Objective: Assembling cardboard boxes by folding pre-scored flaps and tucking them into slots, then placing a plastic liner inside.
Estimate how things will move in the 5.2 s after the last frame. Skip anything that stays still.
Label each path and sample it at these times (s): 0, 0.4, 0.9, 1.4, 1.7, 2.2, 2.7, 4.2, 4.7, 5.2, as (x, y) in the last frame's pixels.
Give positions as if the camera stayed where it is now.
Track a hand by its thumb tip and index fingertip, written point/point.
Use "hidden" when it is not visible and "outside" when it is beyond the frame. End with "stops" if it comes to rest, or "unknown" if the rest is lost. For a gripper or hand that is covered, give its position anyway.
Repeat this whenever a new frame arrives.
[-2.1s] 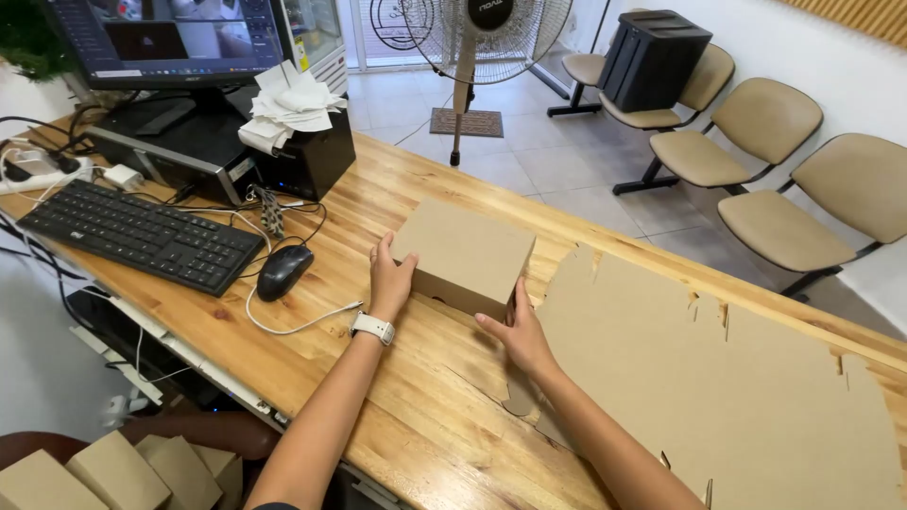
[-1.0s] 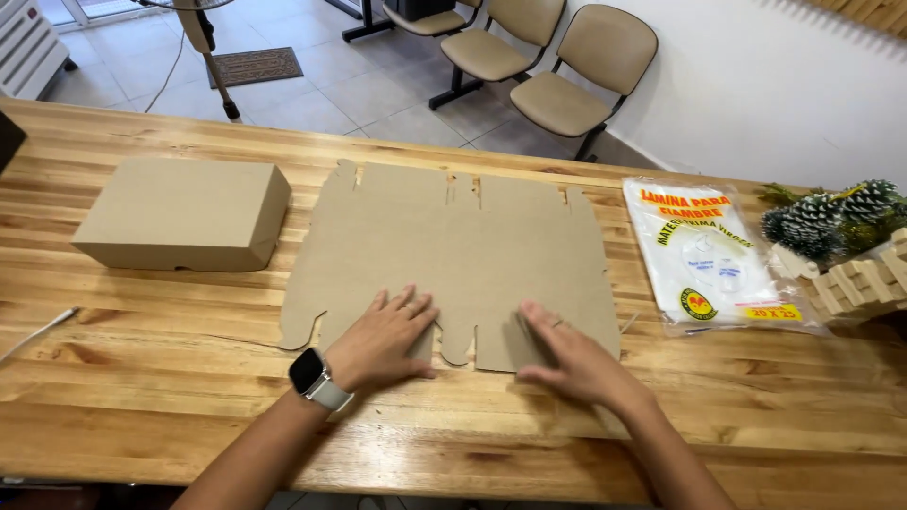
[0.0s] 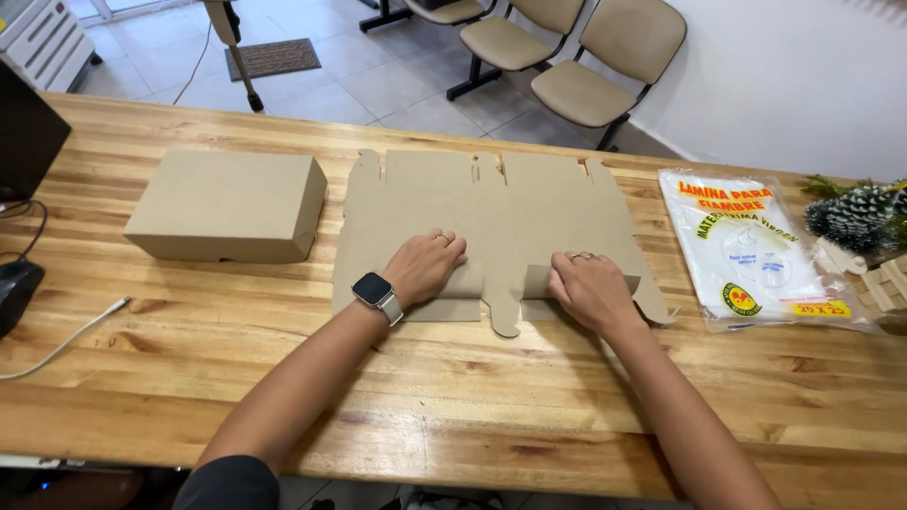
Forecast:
die-cut cardboard box blank: (493, 238) (498, 255) (499, 250) (497, 252) (498, 252) (499, 251) (509, 259) (516, 256) stops
left hand: (466, 256)/(455, 254) (483, 312)/(451, 293) (489, 282)/(488, 260) (453, 277)/(454, 245) (467, 293)/(470, 259) (455, 302)/(448, 264) (357, 338)/(361, 311) (389, 217)/(403, 177) (401, 219)/(407, 208) (413, 236)/(408, 205)
right hand: (550, 273)/(563, 276) (537, 277)/(564, 311) (515, 279)/(524, 257) (553, 284)/(557, 252) (546, 287)/(546, 255) (522, 311)/(521, 272) (472, 303)/(461, 284) (483, 231)/(480, 198) (456, 222)/(467, 172) (460, 242)/(468, 204)

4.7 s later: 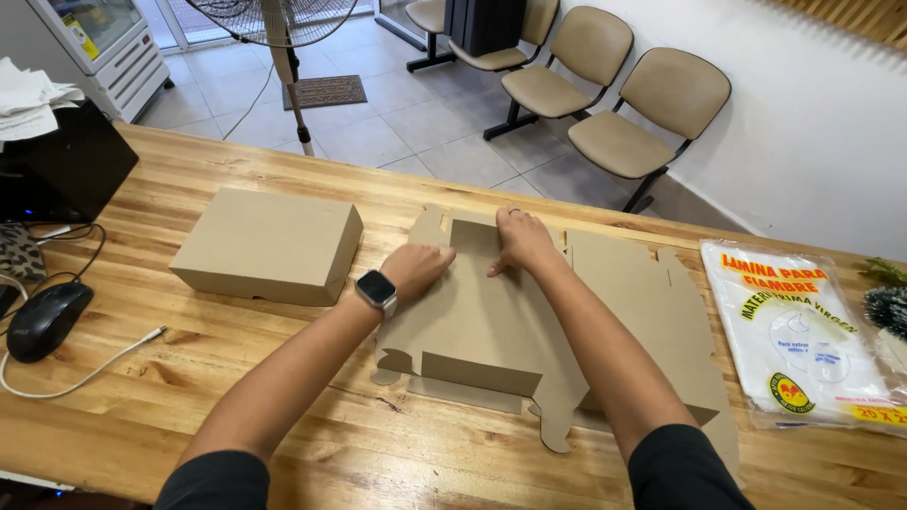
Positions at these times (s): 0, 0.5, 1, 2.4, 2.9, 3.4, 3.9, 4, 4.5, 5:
die-cut cardboard box blank: (553, 319) (556, 320) (555, 320) (545, 337) (534, 333) (538, 341) (536, 342) (536, 342) (530, 337) (533, 335)
left hand: (435, 272)/(441, 262) (445, 292)/(443, 259) (445, 290)/(459, 271) (450, 289)/(465, 273) (608, 427)/(603, 335) (609, 434)/(599, 345) (610, 425)/(602, 358) (610, 440)/(606, 362) (600, 438)/(601, 362) (600, 440)/(602, 364)
right hand: (489, 279)/(504, 229) (493, 307)/(503, 265) (545, 281)/(533, 266) (587, 303)/(576, 284) (612, 313)/(616, 260) (626, 320)/(630, 288) (659, 286)/(648, 282) (664, 267)/(657, 264) (656, 309)/(663, 277) (663, 313)/(673, 290)

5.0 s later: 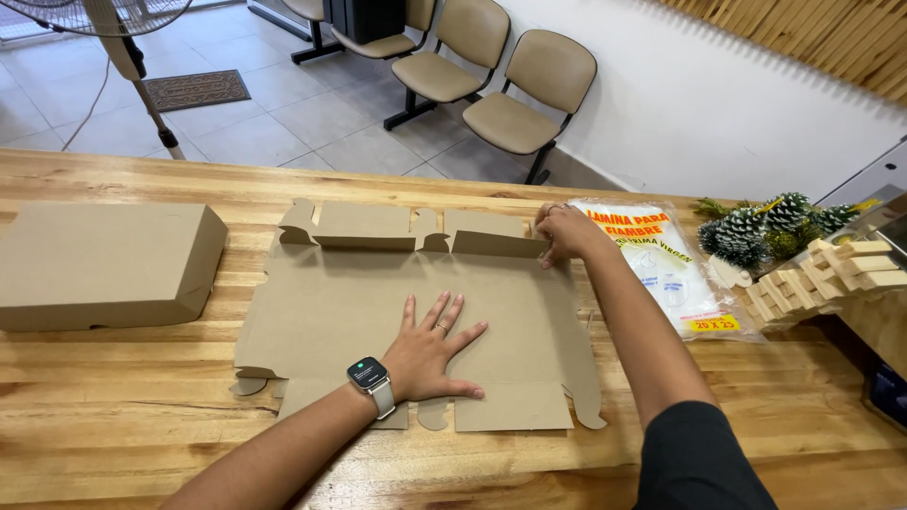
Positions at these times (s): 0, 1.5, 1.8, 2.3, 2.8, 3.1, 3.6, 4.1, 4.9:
die-cut cardboard box blank: (422, 312) (418, 316) (408, 322) (406, 325) (406, 322) (407, 323) (411, 326) (408, 322) (404, 320)
left hand: (485, 397)/(484, 326) (502, 400)/(525, 386) (500, 428)/(525, 388) (503, 423)/(524, 391) (498, 416)/(516, 396) (516, 409)/(521, 389) (535, 410)/(531, 325) (533, 410)/(530, 325) (524, 299)/(526, 260)
right hand: (542, 270)/(548, 248) (603, 393)/(578, 380) (566, 376)/(574, 358) (560, 365)/(584, 344) (575, 369)/(596, 359) (599, 366)/(583, 343) (561, 392)/(595, 344) (579, 359)/(602, 342) (558, 391)/(540, 332)

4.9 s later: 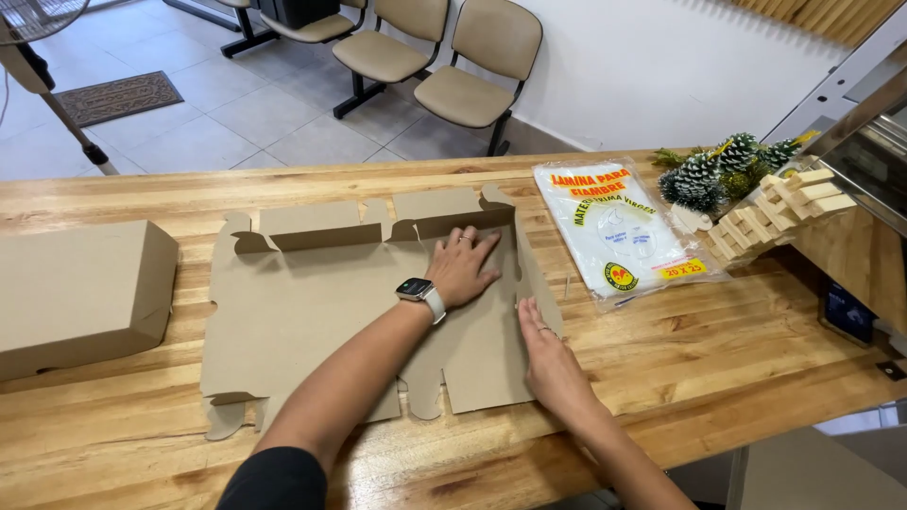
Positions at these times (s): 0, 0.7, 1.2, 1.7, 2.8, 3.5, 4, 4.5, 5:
left hand: (501, 274)/(498, 234) (493, 243)/(494, 216) (461, 211)/(452, 189) (495, 226)/(466, 210) (510, 421)/(508, 384) (508, 373)/(498, 381) (507, 299)/(495, 294) (473, 237)/(492, 223) (478, 239)/(485, 236)
right hand: (545, 359)/(521, 304) (468, 344)/(477, 284) (465, 228)/(475, 202) (481, 325)/(488, 284) (559, 382)/(563, 378) (541, 370)/(548, 368) (547, 339)/(544, 330) (537, 240)/(536, 224) (518, 234)/(507, 236)

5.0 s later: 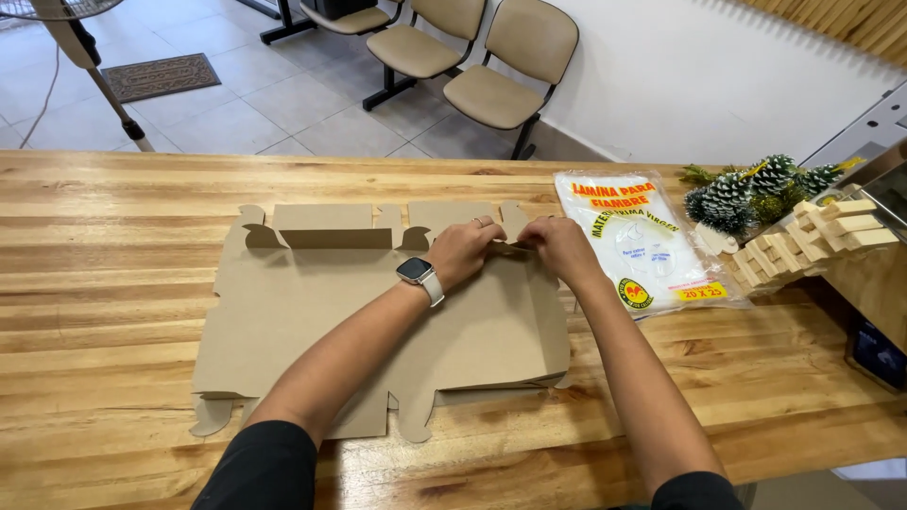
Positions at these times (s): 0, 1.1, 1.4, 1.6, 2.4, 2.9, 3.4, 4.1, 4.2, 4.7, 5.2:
die-cut cardboard box blank: (390, 309) (415, 312) (420, 309) (423, 311) (428, 313) (434, 310) (439, 307) (445, 306) (442, 309) (433, 310) (443, 314)
left hand: (492, 242)/(499, 240) (270, 411)/(271, 383) (236, 405)/(230, 397) (263, 385)/(249, 385) (313, 375)/(299, 368) (267, 237)/(254, 217) (295, 245)/(301, 249) (311, 240)/(321, 249) (307, 241)/(325, 246) (235, 242)/(257, 239) (339, 261)/(322, 246)
right hand: (533, 241)/(522, 242) (347, 407)/(336, 398) (354, 367)/(341, 358) (350, 377)/(329, 372) (348, 381)/(335, 354) (355, 255)/(346, 225) (348, 247)/(351, 246) (341, 243)/(349, 249) (347, 242)/(349, 248) (325, 335)/(302, 289) (323, 340)/(315, 294)

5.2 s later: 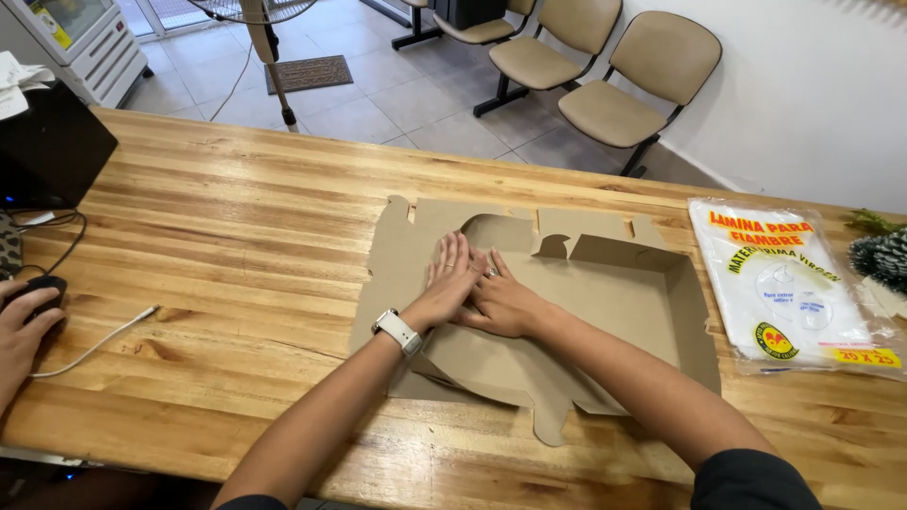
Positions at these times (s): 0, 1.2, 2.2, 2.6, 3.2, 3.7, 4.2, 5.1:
die-cut cardboard box blank: (560, 319) (554, 310) (572, 301) (549, 295) (531, 278) (529, 279) (526, 279) (536, 294)
left hand: (486, 250)/(462, 235) (558, 420)/(567, 393) (528, 380)/(520, 357) (519, 370)/(515, 370) (514, 348)/(511, 354) (526, 375)/(508, 350) (505, 364)/(503, 363) (493, 352)/(510, 339)
right hand: (449, 320)/(444, 278) (674, 393)/(655, 383) (603, 379)/(600, 377) (568, 365)/(579, 367) (554, 357)/(553, 365) (548, 354)/(545, 364) (553, 358)/(549, 367) (588, 391)/(584, 388)

